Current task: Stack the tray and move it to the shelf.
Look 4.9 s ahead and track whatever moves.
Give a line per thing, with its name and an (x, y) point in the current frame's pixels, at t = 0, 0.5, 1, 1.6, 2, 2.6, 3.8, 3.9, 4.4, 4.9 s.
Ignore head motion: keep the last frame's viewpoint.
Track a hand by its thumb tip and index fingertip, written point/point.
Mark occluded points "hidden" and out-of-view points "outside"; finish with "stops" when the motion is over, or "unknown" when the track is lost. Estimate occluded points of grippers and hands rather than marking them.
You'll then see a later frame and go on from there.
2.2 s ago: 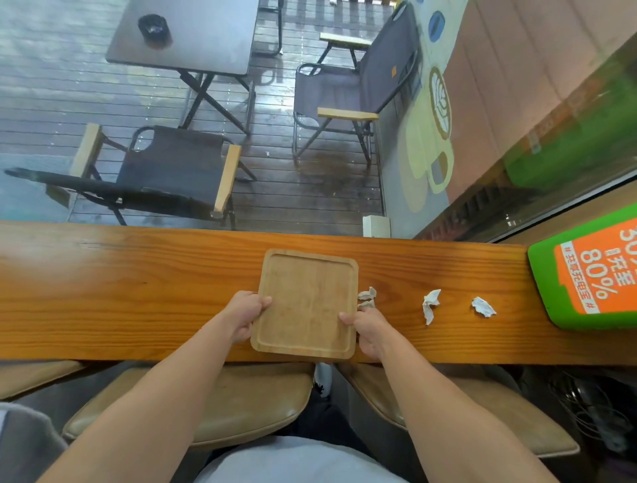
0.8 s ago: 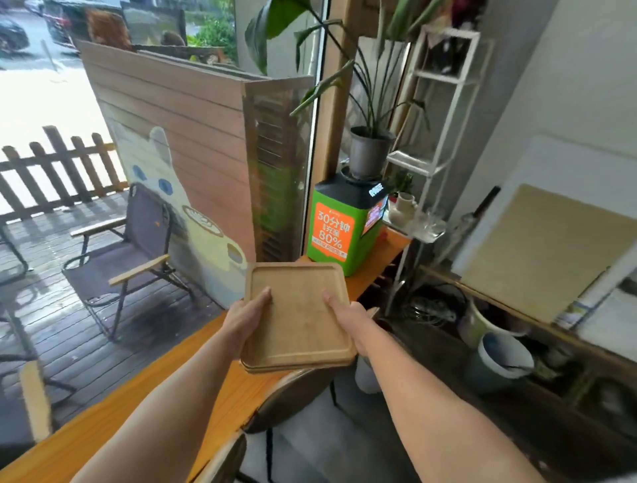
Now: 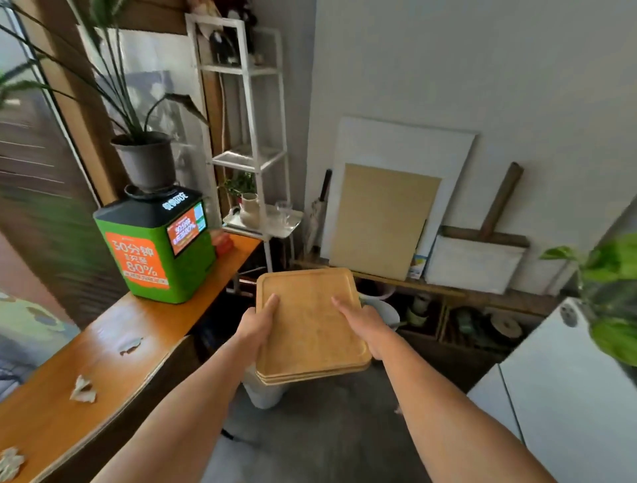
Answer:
stack of wooden trays: (311, 324) (349, 289) (346, 217) (323, 186) (319, 162) (286, 146) (261, 149) (260, 149) (259, 154) (261, 148)
left hand: (274, 292)/(269, 311) (321, 261)/(309, 280) (327, 198)/(316, 215) (308, 171)/(295, 187) (303, 151)/(293, 167) (265, 137)/(258, 155) (248, 153)/(248, 160) (247, 153)/(248, 157) (244, 156)/(241, 161) (255, 156)/(252, 162)
right hand: (331, 292)/(346, 308) (367, 269)/(372, 285) (361, 205)/(367, 222) (335, 177)/(340, 194) (328, 154)/(332, 168) (289, 132)/(292, 144) (259, 142)/(263, 148) (259, 143)/(263, 147) (260, 147)/(262, 153) (271, 148)/(273, 150)

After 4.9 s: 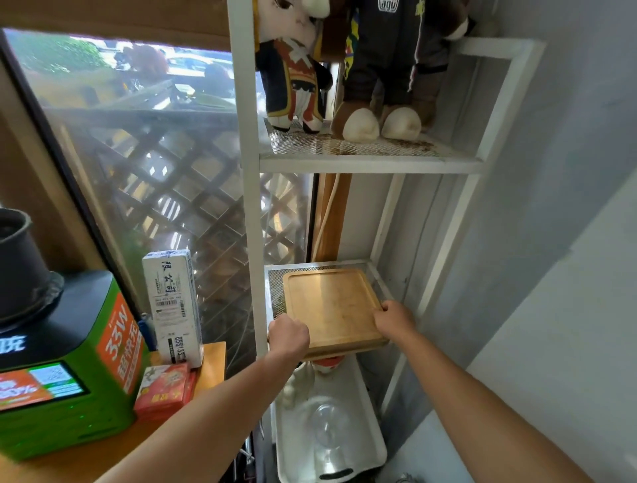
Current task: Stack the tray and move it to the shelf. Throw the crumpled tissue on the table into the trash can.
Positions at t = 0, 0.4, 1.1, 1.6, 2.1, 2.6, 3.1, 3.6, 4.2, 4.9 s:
stack of wooden trays: (331, 310) (318, 303) stops
left hand: (291, 322)/(291, 324) (281, 382)/(283, 387) outside outside outside outside outside outside outside outside
right hand: (377, 311)/(376, 318) (354, 352)/(365, 342) outside outside outside outside outside outside outside outside

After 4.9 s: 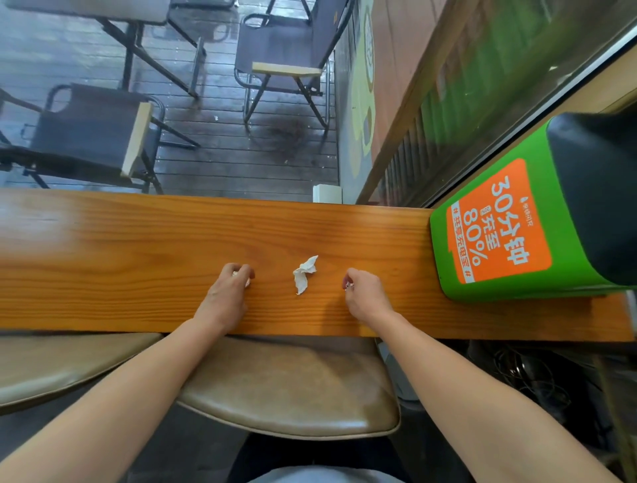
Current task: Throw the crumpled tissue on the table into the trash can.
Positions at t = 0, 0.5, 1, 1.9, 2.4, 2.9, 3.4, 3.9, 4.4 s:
crumpled white tissue: (247, 282) (245, 283) (246, 280) hidden hidden (449, 379) hidden hidden hidden
crumpled white tissue: (305, 273) (305, 273) (301, 275) (347, 287) (381, 295) (492, 410) (505, 429) hidden hidden
left hand: (236, 297)/(253, 278) (246, 280)/(242, 276) (249, 278)/(233, 257) (267, 275)/(259, 286) (341, 283)/(334, 282) (437, 377)/(448, 380) (480, 415)/(497, 404) (431, 384)/(434, 374) (406, 368)/(414, 357)
right hand: (355, 284)/(345, 289) (323, 275)/(328, 274) (288, 286)/(308, 251) (326, 268)/(327, 279) (377, 307)/(371, 300) (477, 421)/(483, 409) (503, 431)/(506, 418) (432, 388)/(439, 383) (416, 388)/(426, 379)

